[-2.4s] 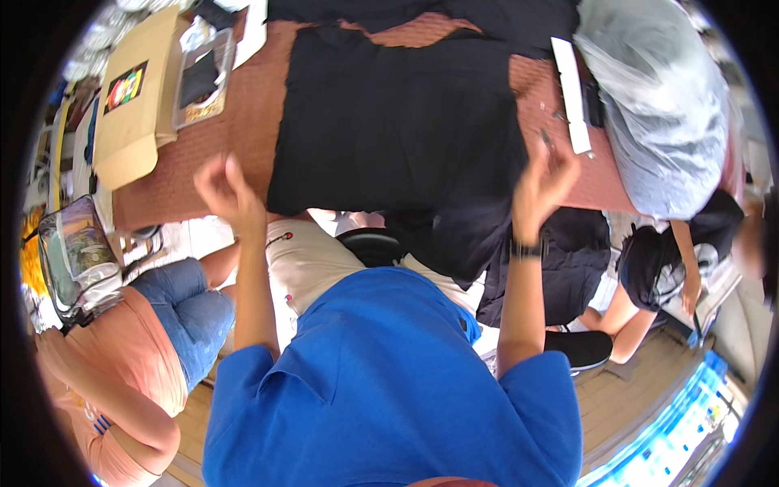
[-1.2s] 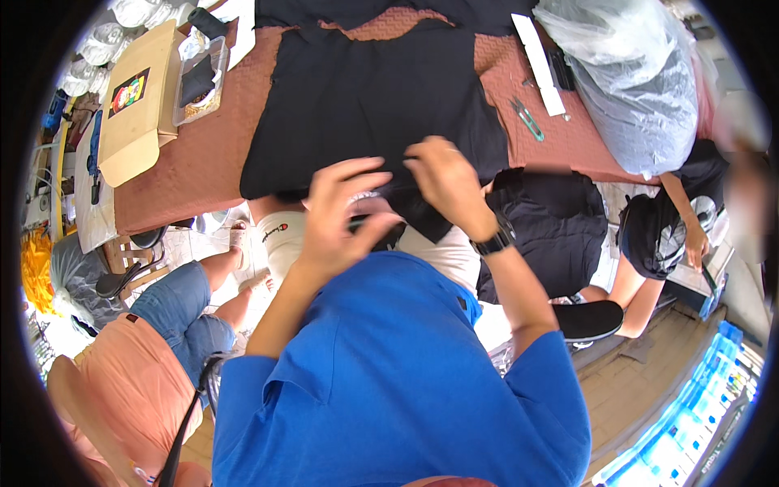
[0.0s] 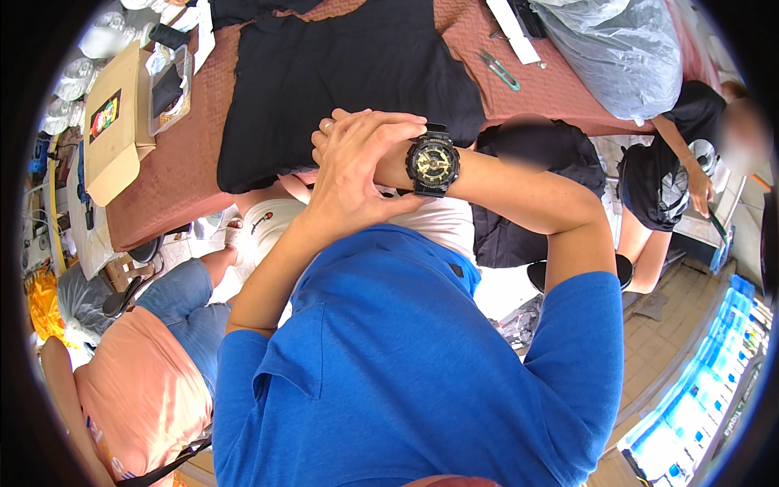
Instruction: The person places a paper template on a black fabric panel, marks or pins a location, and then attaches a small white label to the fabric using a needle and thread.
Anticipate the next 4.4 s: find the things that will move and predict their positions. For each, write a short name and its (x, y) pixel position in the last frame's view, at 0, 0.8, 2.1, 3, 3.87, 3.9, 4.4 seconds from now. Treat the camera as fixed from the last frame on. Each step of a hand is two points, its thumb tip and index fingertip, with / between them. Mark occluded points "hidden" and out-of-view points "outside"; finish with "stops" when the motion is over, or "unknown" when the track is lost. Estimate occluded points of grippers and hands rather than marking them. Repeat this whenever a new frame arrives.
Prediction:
black fabric panel with neckline: (344, 88) (344, 88) (347, 80) (338, 84) (343, 88) (343, 90) (344, 110)
left hand: (423, 195)/(422, 130) (404, 181)/(407, 120) (250, 32)/(239, 24) (368, 6)/outside (252, 195)/(248, 189) (247, 199)/(243, 192) (239, 235)/(247, 238)
right hand: (377, 178)/(368, 165) (370, 178)/(364, 165) outside (402, 1)/outside (478, 132)/(477, 136) (484, 133)/(481, 139) (496, 153)/(496, 154)

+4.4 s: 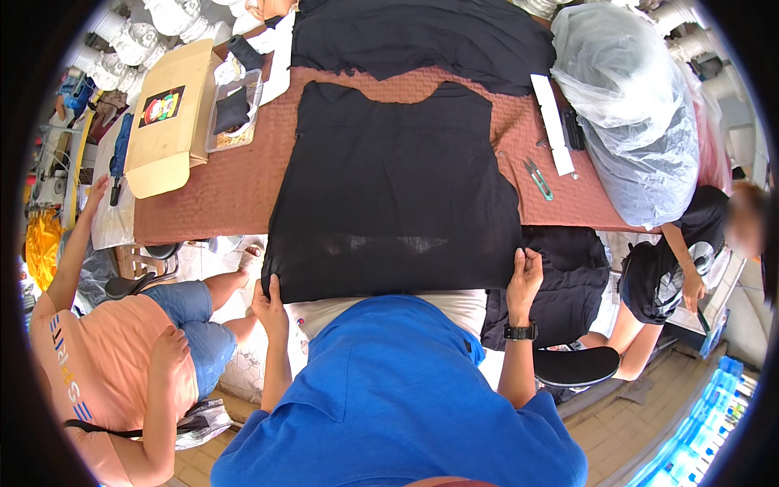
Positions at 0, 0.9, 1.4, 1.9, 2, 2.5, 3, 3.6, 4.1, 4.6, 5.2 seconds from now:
white notched paper template: (553, 123) (553, 123) (553, 123) (554, 125) (548, 121) (562, 98) (436, 174) (439, 181) (443, 170) (429, 158) (433, 131)
left hand: (273, 275)/(278, 279) (356, 89)/(354, 69) (445, 112)/(449, 87) (450, 112)/(452, 86) (443, 111)/(444, 85) (435, 86)/(433, 71) (434, 80)/(443, 83) (450, 236)/(462, 199) (450, 215)/(468, 200) (407, 193)/(438, 185) (405, 168)/(435, 159)
right hand: (519, 252)/(518, 252) (448, 103)/(449, 85) (448, 102)/(453, 85) (543, 120)/(552, 116) (537, 114)/(550, 108) (561, 106)/(567, 96) (404, 171)/(424, 156) (448, 98)/(443, 81) stops

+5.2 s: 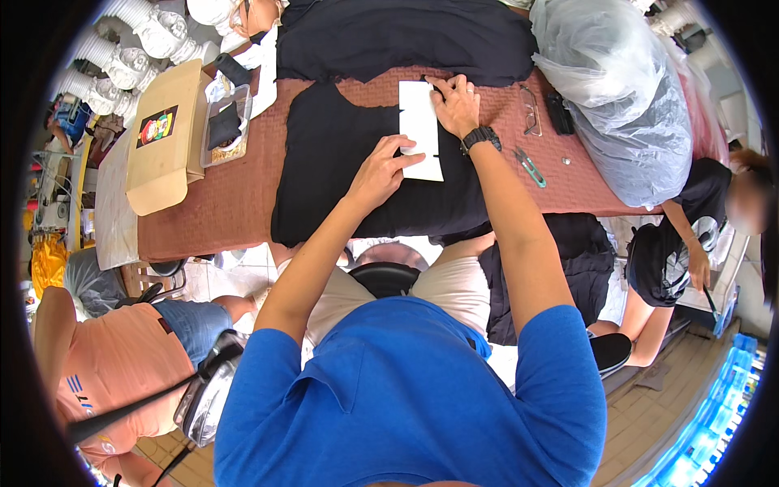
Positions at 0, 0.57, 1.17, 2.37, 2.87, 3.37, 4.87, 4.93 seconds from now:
left hand: (396, 168)/(424, 157) (391, 169)/(421, 152) (393, 168)/(420, 147) (405, 167)/(417, 142) (406, 167)/(417, 142) (406, 167)/(417, 142) (426, 159)/(428, 137) (425, 157)/(427, 136)

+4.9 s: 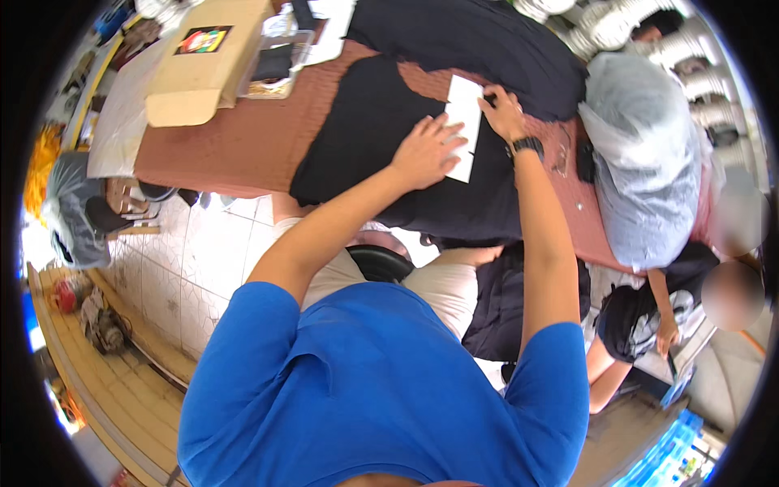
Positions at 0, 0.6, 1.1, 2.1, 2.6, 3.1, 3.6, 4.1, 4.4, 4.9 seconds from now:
small gold safety pin: hidden hidden hidden (496, 141) (505, 153) (505, 153) (472, 151) stops
right hand: (477, 101)/(485, 91) (282, 87)/(278, 87) (272, 88)/(268, 84) (495, 145)/(496, 138) (502, 156)/(504, 148) (502, 157)/(503, 149) (475, 149)/(476, 135) (473, 147)/(480, 135) stops

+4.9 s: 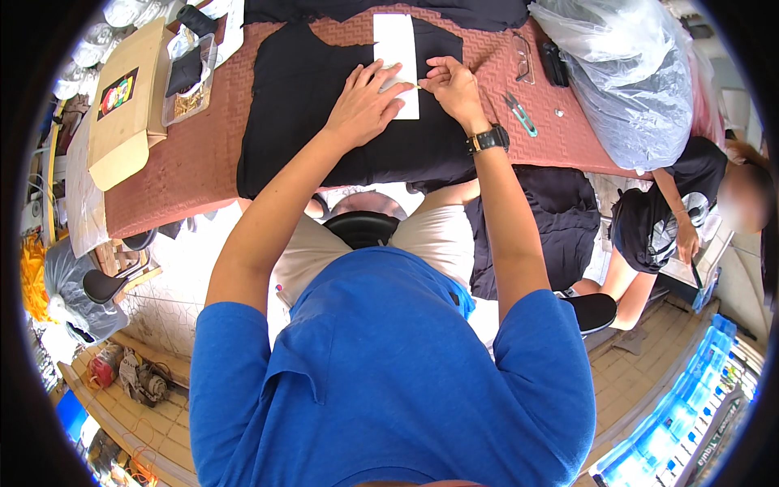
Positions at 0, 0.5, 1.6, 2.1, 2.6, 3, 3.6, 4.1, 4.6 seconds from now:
small white label: hidden hidden (216, 68) (211, 71) (419, 71) (417, 83) stops
right hand: (422, 81)/(430, 64) (421, 84)/(430, 66) (216, 66)/(224, 62) (211, 68)/(218, 59) (420, 66)/(421, 62) (422, 82)/(417, 67) (425, 80)/(410, 60) (423, 80)/(407, 60) (432, 78)/(422, 58)

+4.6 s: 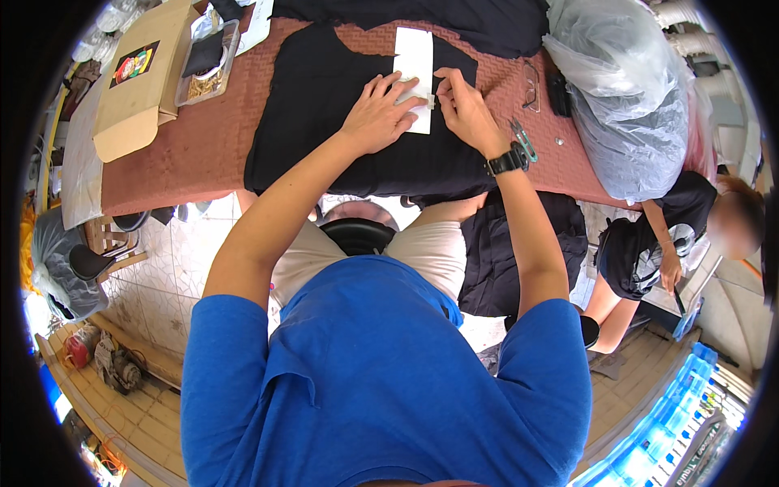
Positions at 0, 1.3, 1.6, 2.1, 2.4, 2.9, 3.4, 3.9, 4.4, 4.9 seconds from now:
white notched paper template: (414, 78) (422, 72) (401, 9) outside (550, 19) stops
left hand: (414, 117)/(423, 101) (410, 90)/(399, 91) (383, 37)/(374, 41) outside (496, 17)/(496, 8) (409, 113)/(422, 104) (408, 111)/(425, 104) (408, 103)/(424, 95) (423, 122)/(429, 108) (422, 123)/(429, 110)
right hand: (446, 97)/(440, 76) (444, 117)/(436, 94) (438, 120)/(435, 95) (425, 132)/(424, 113) (424, 141)/(427, 122) (426, 141)/(429, 126) (423, 148)/(429, 129) (442, 101)/(449, 82) (428, 96)/(436, 86) (426, 100)/(437, 89)

